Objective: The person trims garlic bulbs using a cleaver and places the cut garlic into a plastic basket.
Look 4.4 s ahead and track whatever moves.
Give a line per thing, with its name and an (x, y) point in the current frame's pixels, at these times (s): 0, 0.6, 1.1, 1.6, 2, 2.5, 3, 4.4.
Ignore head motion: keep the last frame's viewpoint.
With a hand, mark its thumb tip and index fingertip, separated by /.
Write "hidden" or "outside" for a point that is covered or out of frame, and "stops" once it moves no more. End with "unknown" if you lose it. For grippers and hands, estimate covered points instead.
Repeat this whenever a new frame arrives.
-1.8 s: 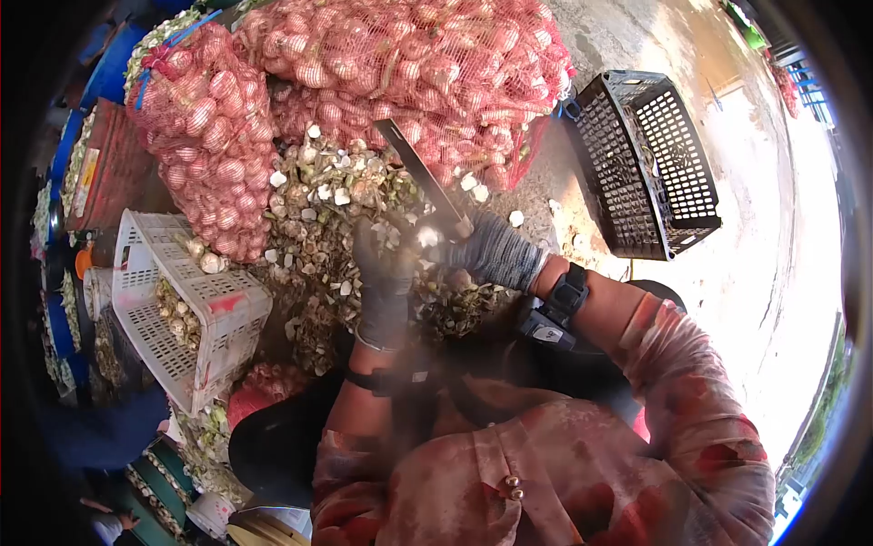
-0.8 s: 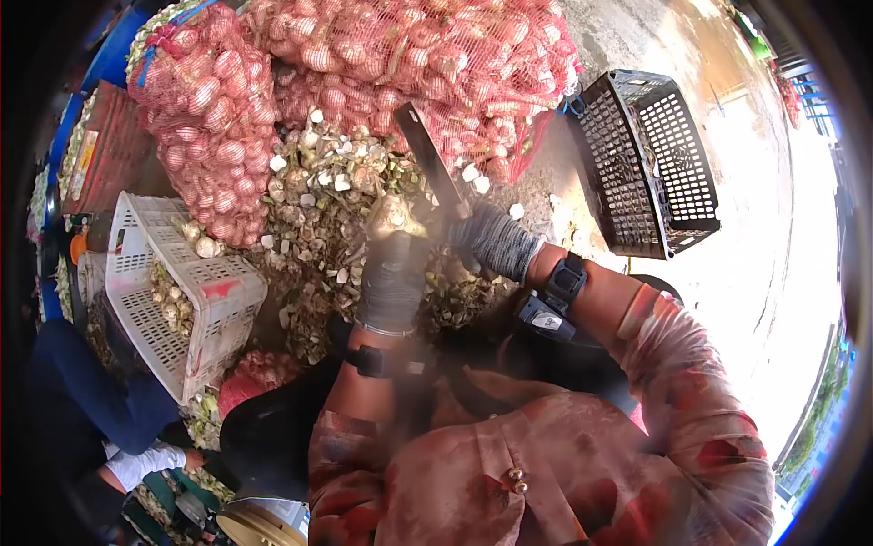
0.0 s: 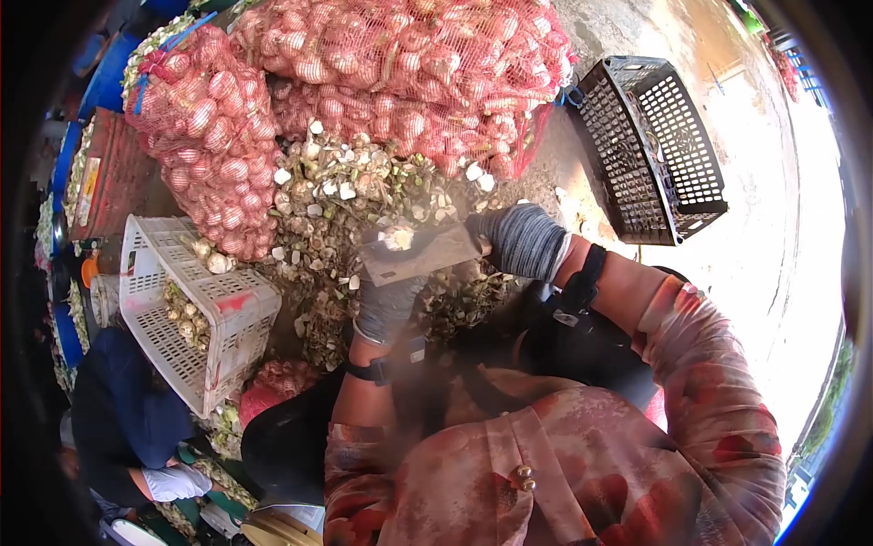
steel cleaver: (421, 255) (403, 190) (453, 192) (438, 163) (412, 244) (405, 247) (398, 252) (544, 66)
garlic bulb: (397, 238) (420, 247) (338, 261) hidden hidden hidden hidden hidden
garlic bulb: hidden hidden hidden hidden hidden (417, 240) (385, 230) hidden
left hand: (427, 269)/(413, 238) (432, 250)/(419, 210) (318, 245)/(324, 237) (487, 264)/(478, 252) (426, 240)/(430, 232) (435, 242)/(401, 210) (410, 243)/(404, 232) (449, 276)/(426, 251)
right hand: (491, 259)/(478, 241) (426, 261)/(425, 224) (495, 216)/(507, 211) (483, 199)/(494, 186) (458, 260)/(460, 244) (422, 227)/(436, 224) (469, 256)/(457, 239) (528, 139)/(529, 151)

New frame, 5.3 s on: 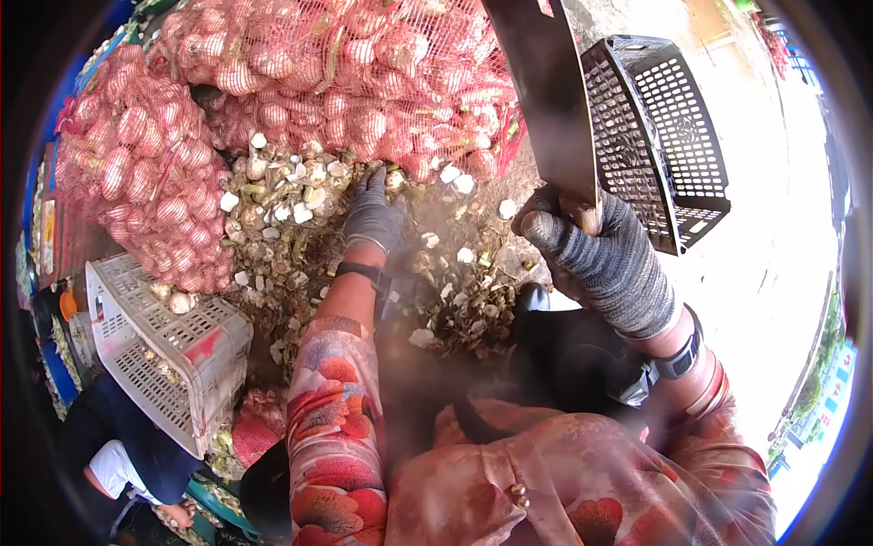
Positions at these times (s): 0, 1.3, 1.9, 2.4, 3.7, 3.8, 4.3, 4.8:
steel cleaver: (552, 96) (412, 198) (375, 367) (397, 232) (370, 329) (369, 329) (413, 239) (404, 226)
garlic bulb: (394, 182) (379, 324) (365, 300) (370, 334) (368, 335) (372, 347) (236, 369) hidden
left hand: (400, 197)/(384, 175) (410, 348)/(371, 292) (386, 323)/(382, 299) (401, 341)/(359, 304) (350, 333)/(361, 311) (344, 334)/(387, 318) (210, 373)/(232, 347) (428, 263)/(422, 243)
right hand: (524, 227)/(526, 213) (412, 305)/(424, 309) (456, 361)/(446, 341) (419, 316)/(429, 300) (437, 354)/(440, 329) (439, 349)/(443, 326) (464, 277)/(470, 268) (464, 275)/(473, 260)

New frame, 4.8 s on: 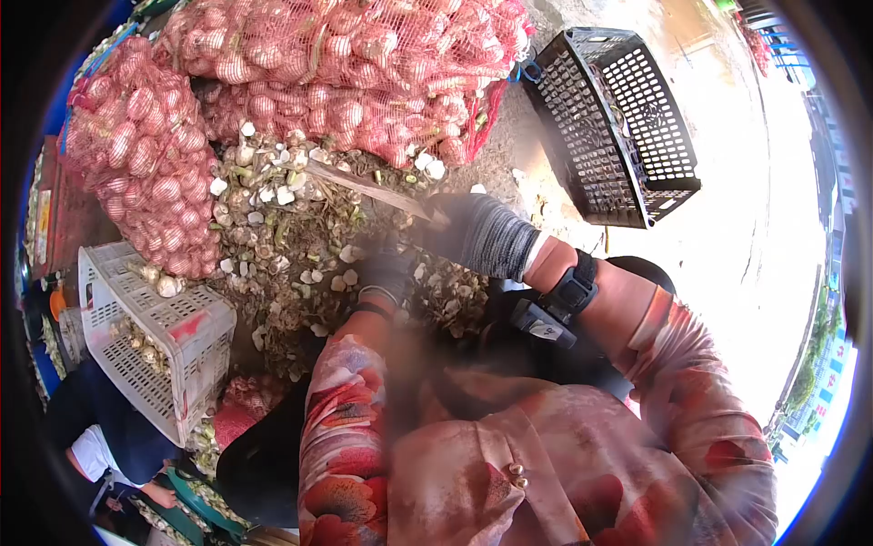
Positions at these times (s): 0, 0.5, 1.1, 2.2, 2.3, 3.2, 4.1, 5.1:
steel cleaver: (372, 190) (393, 230) (387, 166) (392, 224) (389, 204) (364, 162) (366, 151) (356, 161)
garlic bulb: hidden (341, 238) (345, 261) (267, 294) (172, 329) hidden hidden hidden
garlic bulb: hidden hidden hidden hidden hidden hidden (262, 170) (316, 205)
left hand: (403, 244)/(396, 226) (347, 251)/(352, 244) (371, 259)/(381, 220) (290, 284)/(273, 274) (149, 342)/(153, 320) (270, 207)/(262, 196) (263, 164)/(259, 165) (375, 241)/(359, 215)
right hand: (426, 233)/(436, 221) (440, 257)/(450, 246) (386, 229)/(385, 247) (439, 239)/(444, 235) (436, 218)/(447, 215) (396, 205)/(411, 193) (393, 189)/(410, 178) (376, 226)/(394, 214)

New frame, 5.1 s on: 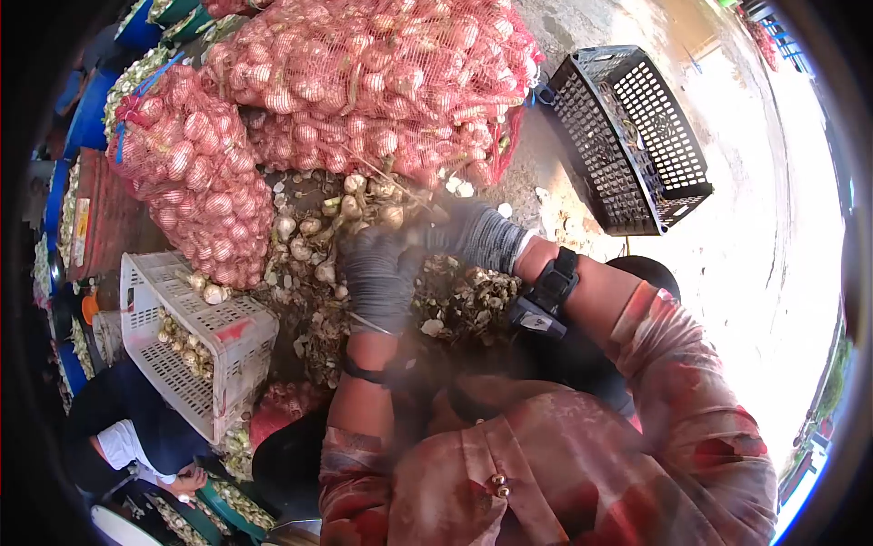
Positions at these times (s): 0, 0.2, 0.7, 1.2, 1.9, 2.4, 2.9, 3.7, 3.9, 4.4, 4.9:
steel cleaver: (396, 182) (429, 138) (373, 289) (390, 308) (389, 204) (367, 241) (405, 157) (380, 300) (438, 202) (398, 181) (376, 212)
garlic bulb: (361, 220) (386, 233) (370, 253) (379, 271) hidden hidden hidden hidden hidden hidden hidden
garlic bulb: (285, 225) (285, 225) (285, 225) (285, 225) (281, 228) (314, 234) (380, 248) (372, 264) (355, 281) (174, 334) hidden
left hand: (413, 250)/(399, 228) (392, 246)/(384, 223) (404, 279)/(406, 264) (398, 307)/(395, 290) (277, 244)/(271, 238) (362, 233)/(360, 219) (407, 246)/(371, 218) (399, 276)/(361, 242) (373, 279)/(332, 249) (262, 247)/(255, 249) (346, 232)/(350, 222)
right hand: (414, 235)/(428, 226) (421, 229)/(425, 219) (439, 287)/(432, 270) (455, 294)/(432, 270) (425, 234)/(438, 223) (423, 253)/(421, 236) (414, 240)/(421, 224) (447, 274)/(435, 261) (482, 215)/(482, 213) (430, 217)/(448, 207) (427, 233)/(427, 216)

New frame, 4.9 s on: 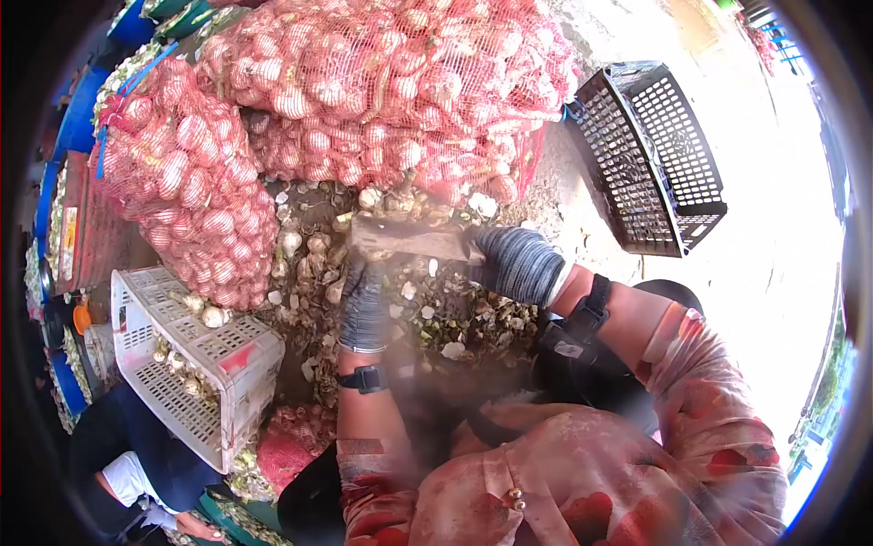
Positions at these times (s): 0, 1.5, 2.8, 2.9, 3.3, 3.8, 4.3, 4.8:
steel cleaver: (412, 242) (391, 297) (429, 234) (431, 235) (429, 232) (428, 228) (410, 260) (419, 208)
garlic bulb: hidden hidden hidden hidden hidden hidden (358, 230) (440, 291)
left hand: (375, 261)/(375, 248) (422, 319)/(422, 278) (307, 238)/(287, 232) (305, 227)/(287, 214) (300, 181)/(285, 178) (337, 221)/(324, 209) (358, 251)/(358, 235) (469, 293)/(446, 257)
right hand: (472, 267)/(470, 247) (451, 347)/(446, 306) (469, 271)/(475, 260) (472, 270)/(477, 258) (460, 265)/(478, 255) (462, 262)/(475, 247) (475, 283)/(475, 264) (456, 280)/(465, 258)

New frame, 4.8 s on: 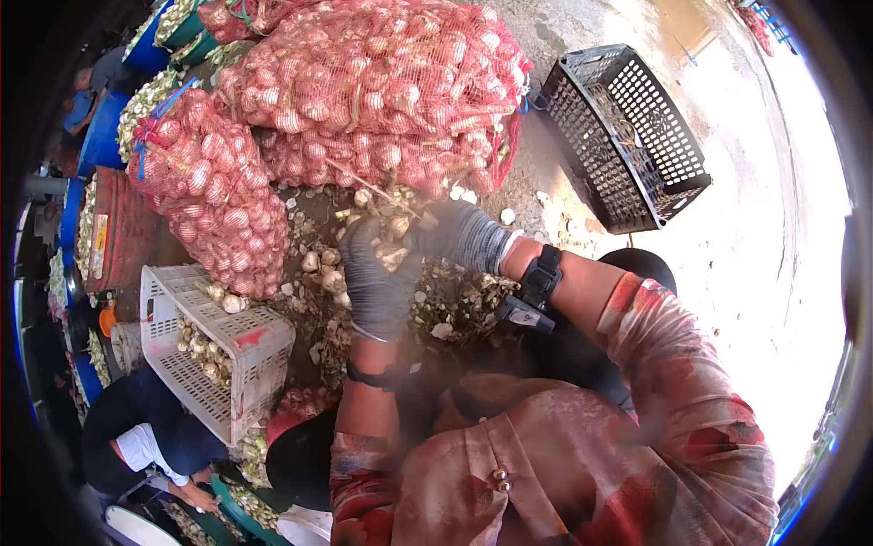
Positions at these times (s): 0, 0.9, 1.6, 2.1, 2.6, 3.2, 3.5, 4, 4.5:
steel cleaver: (378, 190) (375, 297) (405, 195) (402, 214) (370, 260) (411, 272) (425, 262) (377, 212) (417, 221)
garlic bulb: (391, 250) (363, 260) hidden hidden hidden hidden hidden hidden hidden
garlic bulb: hidden (305, 262) (305, 262) (311, 255) (365, 233) (383, 256) (385, 279) (398, 271) (261, 316)
left hand: (418, 253)/(393, 222) (396, 274)/(365, 245) (200, 322)/(207, 307) (321, 255)/(307, 265) (380, 247)/(354, 222) (415, 268)/(381, 237) (424, 289)/(385, 258) (374, 273)/(372, 242) (251, 308)/(243, 297)
right hand: (408, 243)/(422, 230) (440, 285)/(428, 272) (439, 223)/(454, 215) (433, 232)/(446, 220) (431, 260)/(425, 243) (470, 261)/(453, 244) (470, 255)/(462, 244) (395, 283)/(391, 255) (461, 235)/(470, 234)

